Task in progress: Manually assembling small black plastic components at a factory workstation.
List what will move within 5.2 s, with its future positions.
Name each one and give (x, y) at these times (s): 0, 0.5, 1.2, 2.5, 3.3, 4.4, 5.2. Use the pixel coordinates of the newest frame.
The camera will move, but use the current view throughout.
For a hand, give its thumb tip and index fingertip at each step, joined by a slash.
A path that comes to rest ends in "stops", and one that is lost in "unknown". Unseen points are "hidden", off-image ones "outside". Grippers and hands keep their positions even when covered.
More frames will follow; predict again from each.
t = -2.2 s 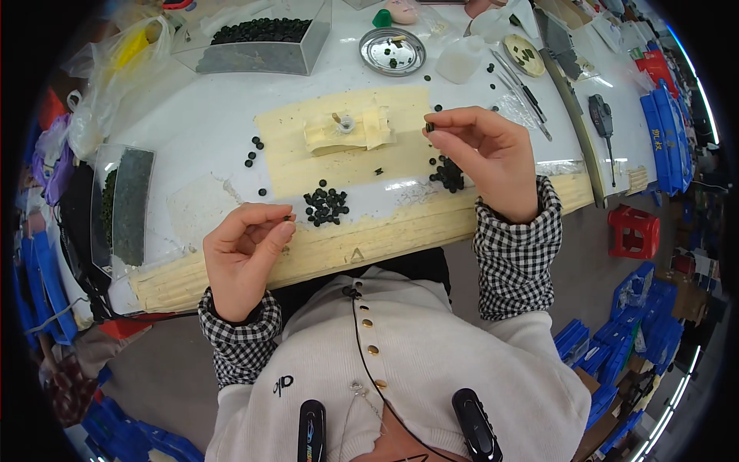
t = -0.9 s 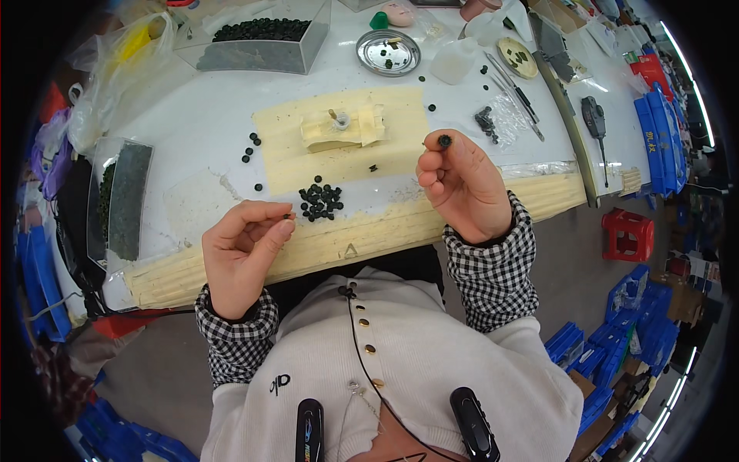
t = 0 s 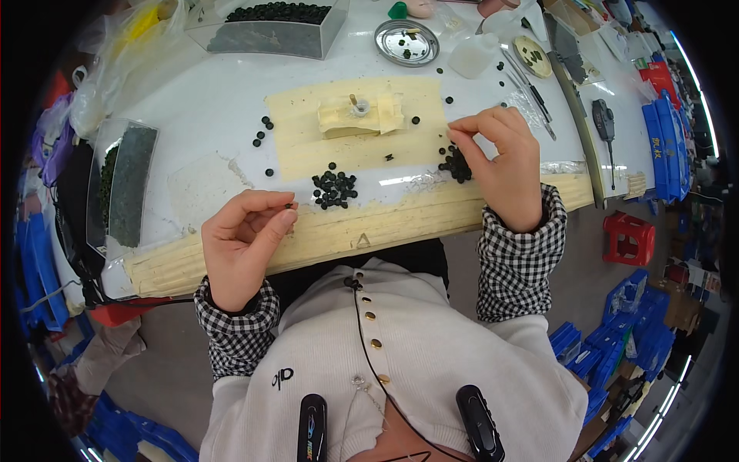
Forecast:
small black plastic disc: (290, 206) (295, 198) (328, 201) (325, 187) (334, 199) (324, 190) (337, 200)
left hand: (287, 217)/(288, 197) (287, 208)/(293, 188) (322, 219)/(320, 193) (316, 203)/(318, 180) (322, 214)/(316, 191) (314, 201)/(318, 183) (323, 213)/(325, 195)
right hand: (458, 138)/(460, 129) (434, 177)/(437, 167) (348, 195)/(344, 184) (351, 209)/(336, 187) (350, 206)/(341, 188) (349, 217)/(330, 192) (350, 210)/(339, 190)

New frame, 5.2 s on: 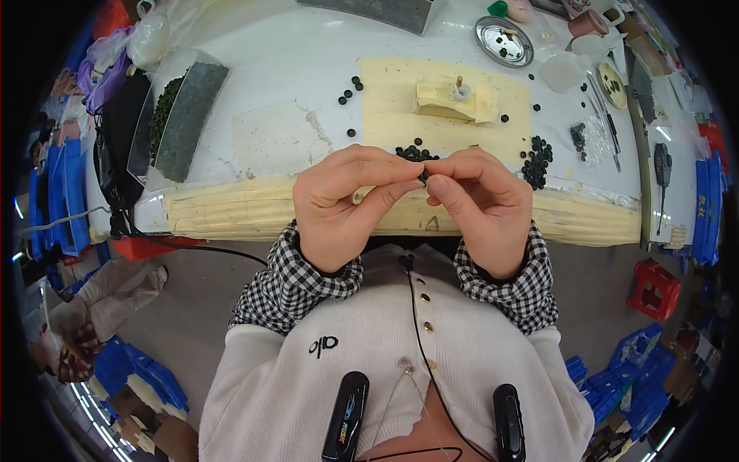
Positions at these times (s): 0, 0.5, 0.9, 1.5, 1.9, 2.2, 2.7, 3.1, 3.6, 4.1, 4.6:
small black plastic disc: (423, 176) (419, 168) (410, 156) (412, 164) (409, 156) (414, 162) (412, 162) (415, 162) (401, 176) (404, 172) (414, 167)
left hand: (405, 185)/(414, 167) (405, 180)/(408, 156) (397, 171)/(402, 147) (394, 173)/(402, 157) (388, 162)/(408, 149) (392, 157)/(424, 156) (401, 176)/(404, 153) (400, 174)/(406, 148) (396, 177)/(395, 165) (398, 185)/(410, 158) (402, 178)/(419, 148)
right hand: (433, 189)/(426, 167) (431, 183)/(428, 159) (427, 184)/(423, 151) (427, 190)/(419, 161) (433, 182)/(432, 151) unknown

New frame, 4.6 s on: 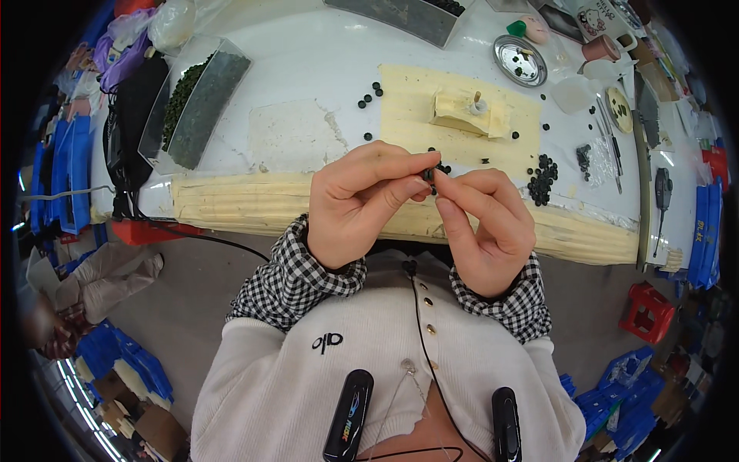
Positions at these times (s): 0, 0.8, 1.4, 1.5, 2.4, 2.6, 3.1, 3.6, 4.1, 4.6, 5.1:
small black plastic disc: (427, 174) (426, 172) (423, 173) (423, 175) (424, 176) (423, 178) (424, 179) (423, 176) (413, 168) (400, 170) (411, 177)
thin wooden applicator stick: (477, 98) (477, 98) (477, 98) (477, 98) (477, 98) (477, 98) (477, 98) (477, 98) (477, 98) (506, 128) (443, 163)
left hand: (415, 184)/(433, 157) (410, 183)/(419, 156) (408, 183)/(415, 167) (408, 186)/(415, 168) (408, 184)/(418, 166) (407, 186)/(417, 168) (406, 189)/(420, 169) (406, 184)/(416, 166) (398, 176)/(409, 160) (385, 171)/(397, 171) (390, 175)/(415, 168)
right hand: (445, 203)/(441, 172) (441, 205)/(435, 168) (435, 206)/(428, 172) (435, 207)/(428, 174) (439, 207)/(429, 174) (435, 208)/(427, 178) (435, 208)/(428, 178) (441, 207)/(432, 171) (492, 104)/(497, 87) (520, 125)/(529, 111) (466, 142)/(464, 139)

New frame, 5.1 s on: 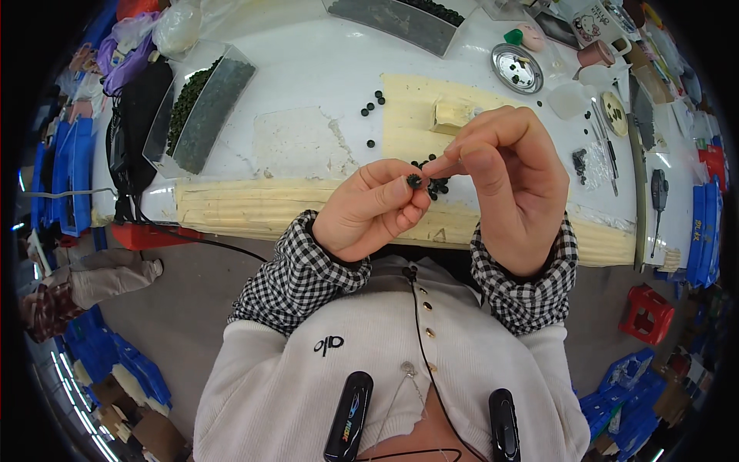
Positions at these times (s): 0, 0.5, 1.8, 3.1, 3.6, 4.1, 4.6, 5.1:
small black plastic disc: (413, 181) (413, 180) (407, 161) (346, 129) stops
thin wooden applicator stick: (445, 167) (437, 166) (488, 112) stops
left hand: (394, 180)/(417, 173) (394, 178)/(418, 169) (395, 175)/(402, 152) (343, 134)/(342, 120) (407, 174)/(416, 160) (396, 175)/(399, 164) (389, 183)/(393, 172) (408, 189)/(415, 170)
right hand: (466, 148)/(464, 145) (453, 148)/(457, 146) (443, 195)/(436, 161) outside outside (532, 181)/(537, 179) (516, 178)/(519, 173) (465, 199)/(458, 182)

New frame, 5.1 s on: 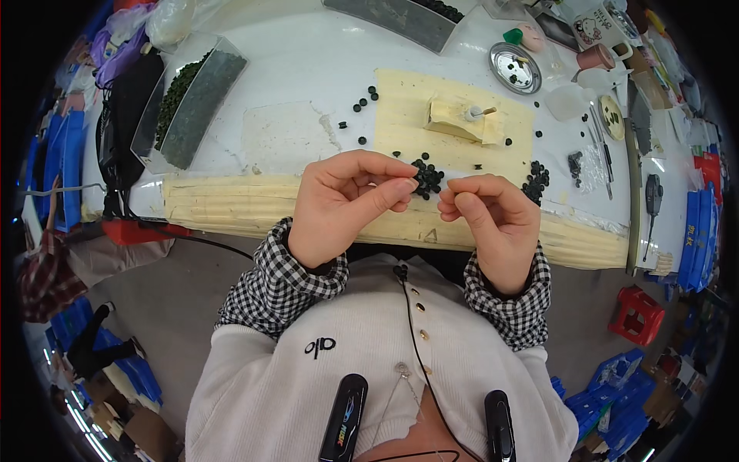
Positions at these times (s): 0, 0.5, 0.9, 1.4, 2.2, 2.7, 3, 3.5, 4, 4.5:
small black plastic disc: hidden (422, 177) (419, 172) (431, 189) (430, 174) (428, 179) (426, 183) (426, 184) (424, 186) (427, 197)
small black plastic disc: hidden (453, 189) (456, 190) (439, 191) (434, 175) (432, 180) (430, 183) (429, 185) (427, 185) (430, 197)
left hand: (400, 189)/(408, 169) (411, 179)/(419, 168) (406, 177)/(420, 159) (415, 192)/(428, 180) (414, 187)/(420, 159) (414, 192)/(419, 173) (412, 194)/(420, 177) (410, 193)/(417, 173) (409, 195)/(417, 177) (407, 204)/(418, 190)
right hand: (459, 201)/(453, 182) (458, 196)/(441, 175) (457, 202)/(453, 173) (441, 202)/(443, 180) (438, 202)/(438, 176) (436, 207)/(434, 179) (433, 213)/(429, 185) (435, 213)/(431, 184) (434, 214)/(429, 187) (435, 221)/(430, 196)

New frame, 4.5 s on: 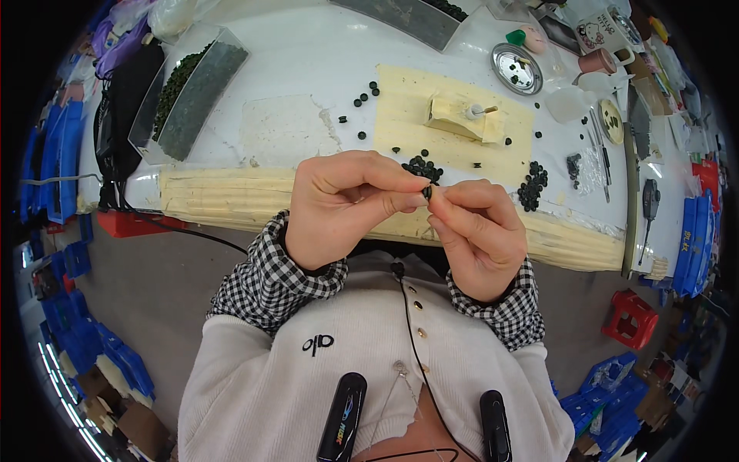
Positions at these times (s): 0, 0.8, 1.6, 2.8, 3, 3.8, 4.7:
small black plastic disc: (426, 193) (425, 193) (422, 192) (423, 189) (423, 190) (425, 188) (407, 167)
small black plastic disc: (428, 193) (428, 193) (426, 192) (427, 189) (426, 190) (428, 188) (407, 167)

